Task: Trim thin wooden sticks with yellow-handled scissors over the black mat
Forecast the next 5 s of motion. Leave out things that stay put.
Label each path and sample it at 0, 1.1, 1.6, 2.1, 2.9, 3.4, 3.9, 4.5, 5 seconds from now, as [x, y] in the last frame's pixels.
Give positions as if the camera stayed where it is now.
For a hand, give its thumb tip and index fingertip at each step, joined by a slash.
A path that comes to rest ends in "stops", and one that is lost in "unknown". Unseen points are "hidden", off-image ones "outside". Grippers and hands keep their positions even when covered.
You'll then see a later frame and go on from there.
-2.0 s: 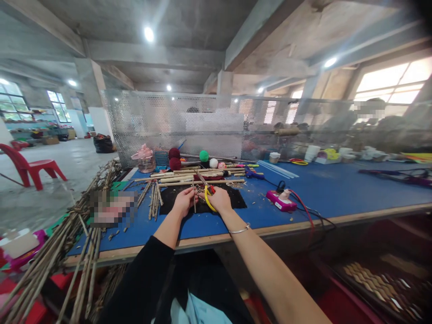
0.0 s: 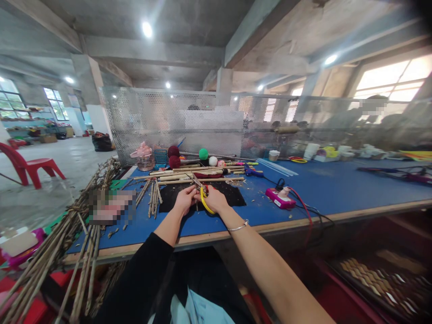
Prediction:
yellow-handled scissors: [203, 192] [209, 187] [205, 188] [220, 185] [202, 191] stops
right hand: [197, 197]/[206, 191] [207, 190]/[212, 189] [203, 189]/[212, 190] [211, 187]/[218, 182] [198, 199]/[200, 189] [198, 198]/[203, 191] [198, 197]/[206, 190] [198, 196]/[203, 189] [197, 196]/[206, 193]

